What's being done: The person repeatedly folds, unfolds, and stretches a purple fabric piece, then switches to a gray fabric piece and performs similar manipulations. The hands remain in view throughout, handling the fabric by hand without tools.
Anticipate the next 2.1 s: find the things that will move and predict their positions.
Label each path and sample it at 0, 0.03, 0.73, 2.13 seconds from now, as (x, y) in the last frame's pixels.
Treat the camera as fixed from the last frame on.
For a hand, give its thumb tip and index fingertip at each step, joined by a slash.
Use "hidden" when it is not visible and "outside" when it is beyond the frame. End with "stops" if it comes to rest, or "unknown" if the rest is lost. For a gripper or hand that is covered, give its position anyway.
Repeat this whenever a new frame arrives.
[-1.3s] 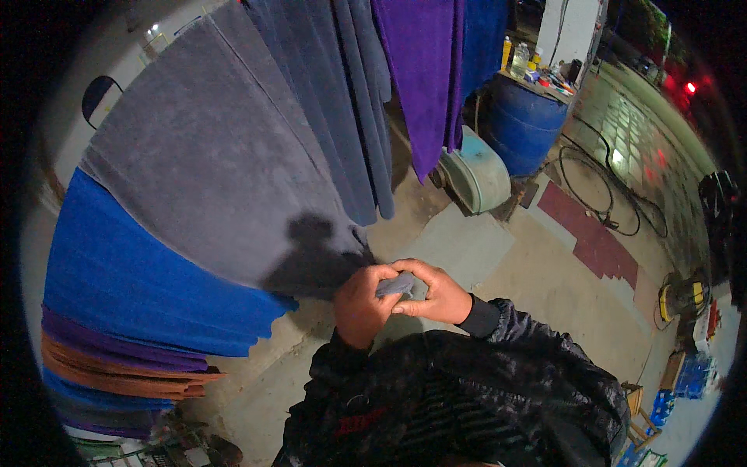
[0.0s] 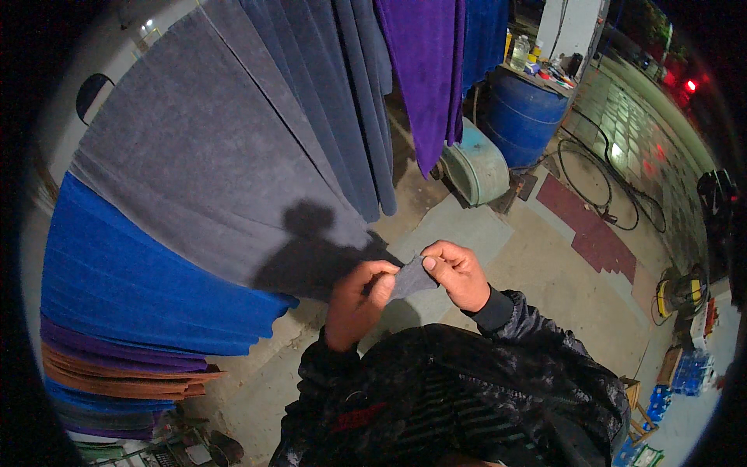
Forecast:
left hand: (390, 278)/(393, 271) (393, 279)/(395, 271) (396, 278)/(395, 273) (388, 281)/(386, 258)
right hand: (423, 264)/(419, 267) (423, 265)/(418, 268) (412, 284)/(410, 282) (413, 281)/(405, 253)

